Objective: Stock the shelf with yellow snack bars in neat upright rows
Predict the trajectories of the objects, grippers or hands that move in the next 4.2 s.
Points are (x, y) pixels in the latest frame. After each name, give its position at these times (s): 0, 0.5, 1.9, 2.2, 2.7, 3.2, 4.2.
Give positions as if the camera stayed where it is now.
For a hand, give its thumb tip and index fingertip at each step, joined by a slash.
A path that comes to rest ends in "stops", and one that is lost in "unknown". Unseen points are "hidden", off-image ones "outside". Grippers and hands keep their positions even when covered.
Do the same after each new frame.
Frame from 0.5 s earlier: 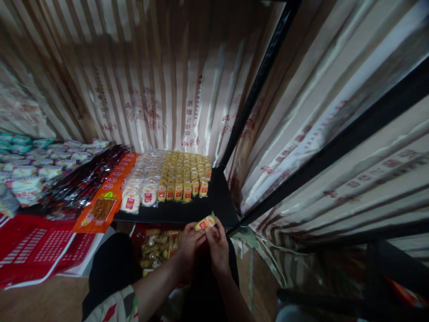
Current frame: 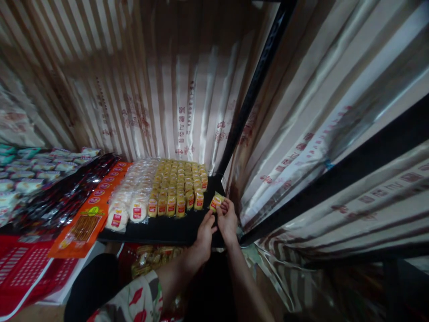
yellow snack bar with red label: (217, 203) (207, 188) (205, 188) stops
left hand: (212, 218)/(213, 211) (213, 204)/(210, 197) (212, 209)/(208, 200) (210, 224)/(207, 214) (164, 300)/(168, 299) (134, 304)/(140, 296) (168, 266)/(170, 264)
right hand: (219, 205)/(222, 199) (209, 191)/(210, 184) (207, 194)/(209, 192) (207, 205)/(209, 203) (164, 273)/(160, 271) (139, 299)/(136, 302) (176, 265)/(180, 250)

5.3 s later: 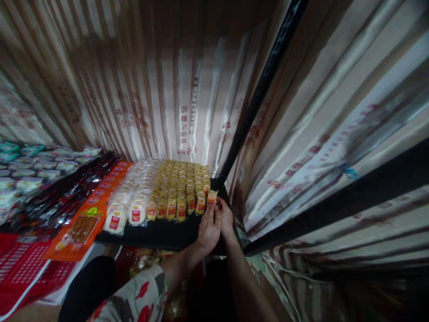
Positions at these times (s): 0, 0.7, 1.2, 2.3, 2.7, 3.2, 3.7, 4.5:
yellow snack bar with red label: hidden hidden hidden hidden hidden hidden (172, 279) (209, 228)
left hand: (217, 216)/(214, 205) (207, 215)/(205, 208) (204, 213)/(203, 207) (139, 293)/(143, 286) (133, 293)/(137, 295) (145, 300)/(153, 266) (163, 276)/(166, 258) (203, 238)/(205, 221)
right hand: (215, 205)/(214, 198) (209, 199)/(210, 193) (207, 200)/(212, 194) (150, 287)/(144, 282) (129, 294)/(127, 294) (150, 276)/(151, 267) (176, 284)/(176, 274) (209, 232)/(211, 221)

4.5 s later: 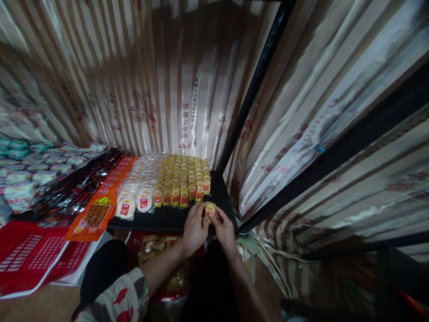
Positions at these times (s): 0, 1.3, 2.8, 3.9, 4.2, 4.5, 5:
yellow snack bar with red label: (210, 210) (208, 192) stops
yellow snack bar with red label: hidden hidden hidden hidden (158, 256) (174, 248) (196, 228)
left hand: (205, 218)/(206, 204) (202, 200)/(204, 195) (163, 263)/(167, 258) (150, 253)/(149, 253) (155, 247)/(155, 247) (169, 237)/(170, 239) (191, 224)/(191, 226)
right hand: (210, 213)/(211, 206) (210, 190)/(210, 186) (166, 254)/(162, 251) (155, 268)/(153, 258) (164, 270)/(162, 254) (184, 245)/(183, 236) (205, 219)/(201, 221)

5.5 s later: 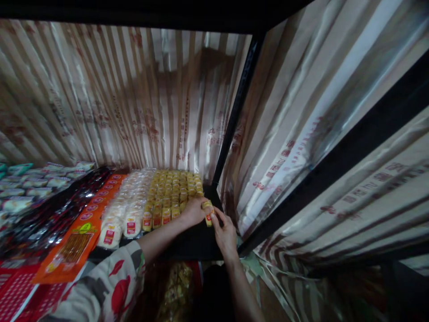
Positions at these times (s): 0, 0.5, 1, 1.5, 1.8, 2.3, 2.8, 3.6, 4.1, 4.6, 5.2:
yellow snack bar with red label: (208, 213) (211, 183) (206, 180) (205, 181) (207, 181) (204, 180) stops
left hand: (210, 208)/(211, 208) (203, 179)/(208, 178) (207, 186)/(207, 183) (205, 186)/(206, 186) (207, 187)/(209, 184) (207, 194)/(212, 191) (208, 205)/(215, 203) (143, 313)/(149, 312) (148, 274)/(154, 269) (149, 269)/(153, 267) (140, 276)/(143, 270)
right hand: (214, 215)/(214, 208) (214, 184)/(214, 181) (208, 182)/(208, 182) (206, 184)/(206, 182) (208, 184)/(210, 182) (206, 186)/(205, 181) (207, 186)/(208, 183) (154, 295)/(149, 293) (154, 279)/(151, 273) (153, 276)/(149, 270) (154, 280)/(151, 272)

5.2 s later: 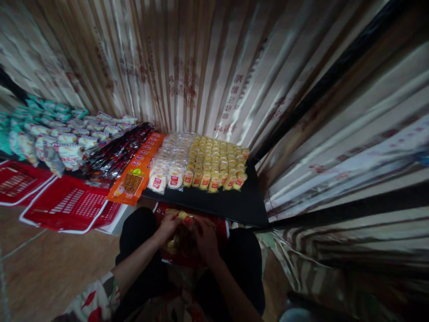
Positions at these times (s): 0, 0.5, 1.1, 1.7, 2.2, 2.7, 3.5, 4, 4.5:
yellow snack bar with red label: (185, 218) (207, 215) (239, 212) (264, 168) (253, 161) (248, 158) stops
left hand: (184, 219)/(186, 216) (205, 221)/(203, 212) (231, 216)/(229, 204) (260, 166)/(265, 160) (261, 170)/(260, 167) (255, 169)/(252, 168) (253, 168)/(252, 166) (255, 170)/(254, 167) (254, 171)/(255, 169)
right hand: (197, 225)/(193, 219) (221, 219)/(221, 210) (241, 217)/(238, 206) (268, 170)/(268, 166) (255, 164)/(254, 161) (250, 162)/(250, 159) (246, 161)/(248, 157) stops

